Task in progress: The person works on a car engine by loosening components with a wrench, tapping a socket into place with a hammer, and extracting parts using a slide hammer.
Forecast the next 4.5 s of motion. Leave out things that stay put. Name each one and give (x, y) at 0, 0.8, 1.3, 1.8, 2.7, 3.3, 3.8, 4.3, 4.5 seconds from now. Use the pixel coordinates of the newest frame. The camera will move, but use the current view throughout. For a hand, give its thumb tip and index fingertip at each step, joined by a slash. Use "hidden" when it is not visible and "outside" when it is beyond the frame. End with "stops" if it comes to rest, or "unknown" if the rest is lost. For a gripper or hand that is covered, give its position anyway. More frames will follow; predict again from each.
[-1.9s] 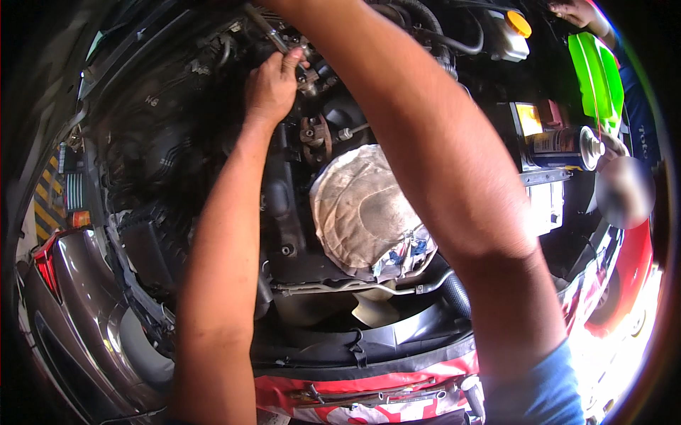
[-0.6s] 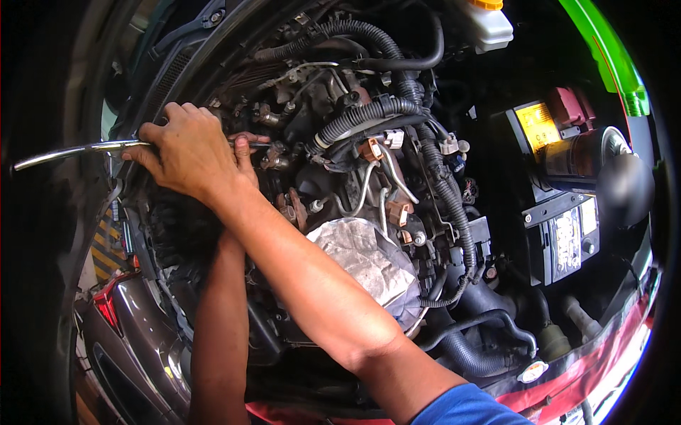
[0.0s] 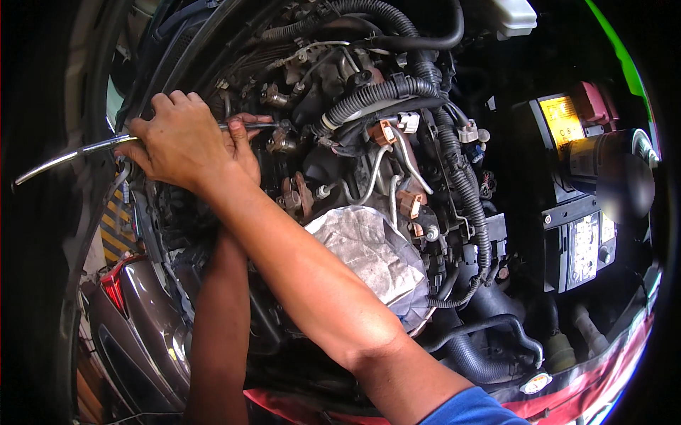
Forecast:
slide hammer with long steel rod and dark weight: (144, 136) (150, 129) (150, 123) (194, 107) (143, 108) outside outside (333, 409) (343, 391)
left hand: (232, 118)/(257, 117) (243, 116)/(264, 120) (249, 121)/(253, 114) (312, 259)/(281, 227) (316, 242)/(309, 236) (258, 331)/(271, 304) outside/(324, 421) (323, 401)/(316, 396) (321, 393)/(314, 391)
right hand: (123, 155)/(139, 132) (131, 149)/(149, 124) (133, 145)/(157, 121) (151, 100)/(173, 108) (22, 229)/(69, 149) unknown

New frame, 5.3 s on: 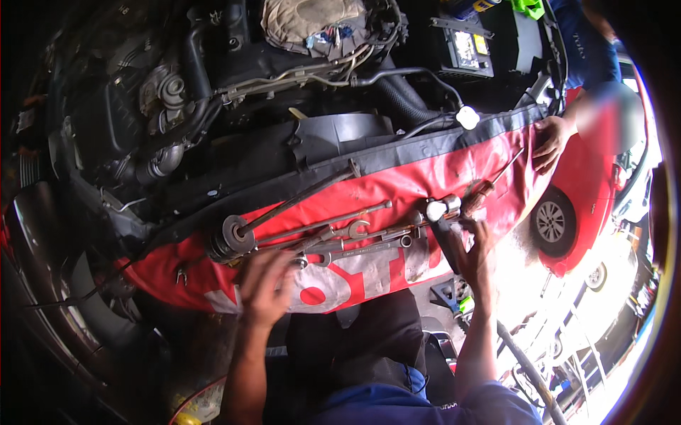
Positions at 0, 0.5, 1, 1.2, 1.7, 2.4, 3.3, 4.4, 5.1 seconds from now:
ball-peen hammer with black handle: (444, 232) (470, 207) (448, 108) (446, 105) (441, 113) (450, 140) (451, 131) hidden hidden
steel extension bar with socket: (309, 242) (309, 242) (299, 252) (298, 266) outside outside outside outside outside
left hand: (288, 266)/(286, 257) (252, 257)/(249, 247) (290, 268)/(293, 251) (292, 271)/(281, 261) unknown
right hand: (455, 231)/(465, 221) (447, 228)/(453, 213) (429, 128)/(440, 117) (429, 134)/(433, 122) (426, 142)/(436, 129) (430, 182)/(460, 163) (436, 172)/(464, 154) unknown

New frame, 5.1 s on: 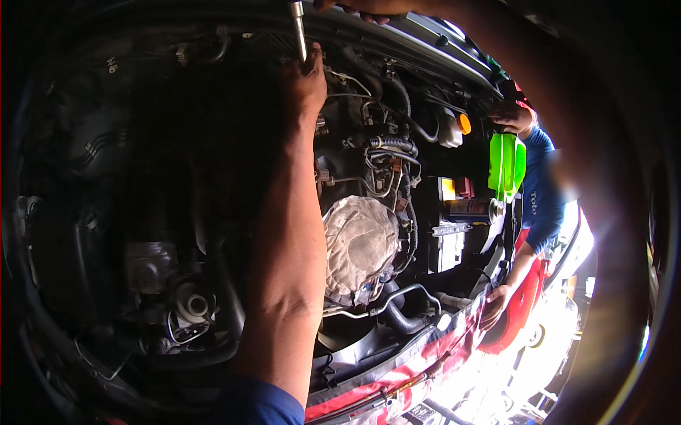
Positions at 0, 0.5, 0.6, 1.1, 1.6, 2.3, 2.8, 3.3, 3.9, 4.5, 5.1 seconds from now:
right hand: outside outside outside outside outside outside outside (320, 4)/outside outside outside (342, 1)/outside

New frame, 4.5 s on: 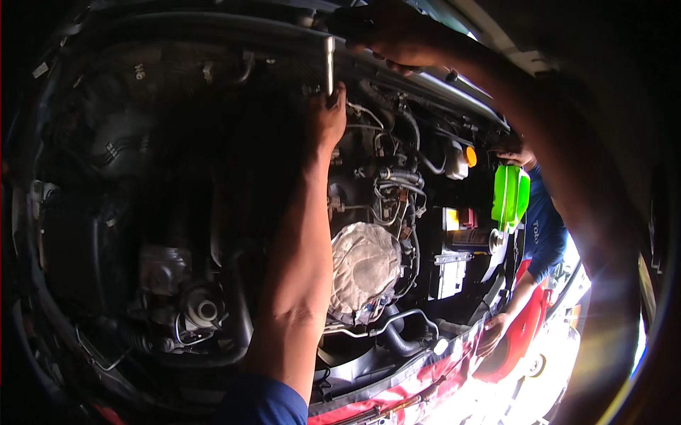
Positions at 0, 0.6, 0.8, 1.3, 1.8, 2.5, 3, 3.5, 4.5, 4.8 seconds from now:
ball-peen hammer with black handle: (335, 20) (345, 29) (342, 18) (341, 19) (340, 19) outside (336, 3) (335, 16) (441, 378) (422, 413)
steel extension bar with socket: (330, 87) (327, 87) (326, 87) (329, 87) (329, 89) (330, 89) (330, 89) (330, 89) (303, 103) (281, 341)
left hand: (341, 82)/(333, 97) (342, 82)/(335, 95) (343, 83)/(334, 95) (340, 86)/(332, 97) (342, 85)/(337, 99) (341, 84)/(336, 100) (341, 88)/(332, 100) (342, 86)/(335, 99) (275, 61)/(303, 88) (216, 317)/(268, 268)
right hand: (362, 28)/(348, 13) (360, 40)/(343, 29) (353, 25)/(337, 8) (348, 9)/(339, 0) (350, 33)/(346, 31) (356, 15)/outside (343, 5)/outside (341, 35)/(323, 20) (434, 396)/(434, 378) (408, 416)/(414, 399)

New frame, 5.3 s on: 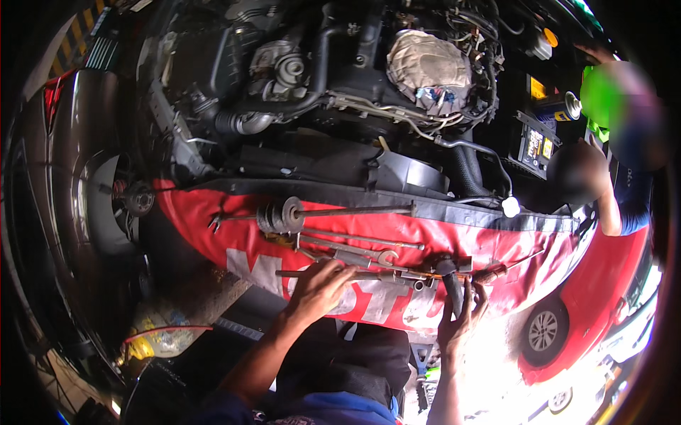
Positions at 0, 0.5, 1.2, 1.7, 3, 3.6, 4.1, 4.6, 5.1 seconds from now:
slide hammer with long steel rod and dark weight: (293, 215) (293, 215) (292, 216) (279, 168) outside outside outside outside outside
left hand: (349, 282)/(354, 266) (337, 283)/(347, 269) (287, 234)/(284, 195) (287, 205)/(274, 168) outside outside outside outside outside
right hand: (451, 298)/(468, 278) (460, 204)/(467, 196) (416, 65)/(433, 46) (417, 63)/(426, 54) stops

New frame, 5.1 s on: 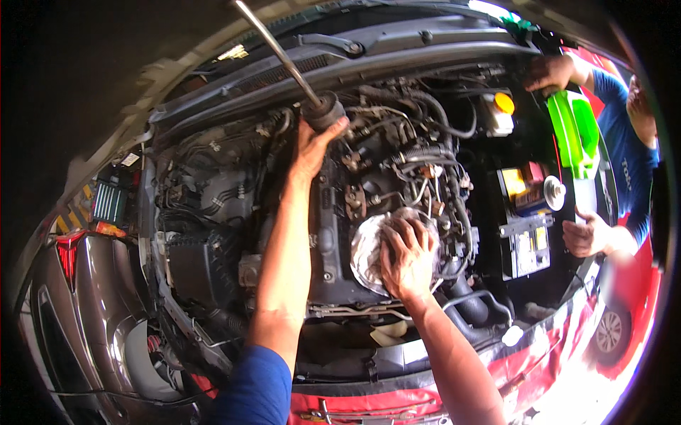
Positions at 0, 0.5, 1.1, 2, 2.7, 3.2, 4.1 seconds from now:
slide hammer with long steel rod and dark weight: (320, 108) (324, 120) (326, 120) (298, 100) (289, 106) (295, 105) (297, 101)
left hand: (345, 122)/(332, 106) (351, 132)/(339, 120) (356, 129)/(335, 123) (346, 146)/(341, 134) (335, 153)/(329, 137) (294, 135)/(285, 113) (289, 109)/(284, 94)
right hand: (387, 247)/(388, 228) (383, 248)/(387, 228) (381, 249)/(386, 229) (296, 101)/(305, 104) (289, 105)/(299, 112) (287, 106)/(295, 107) (319, 100)/(320, 92)

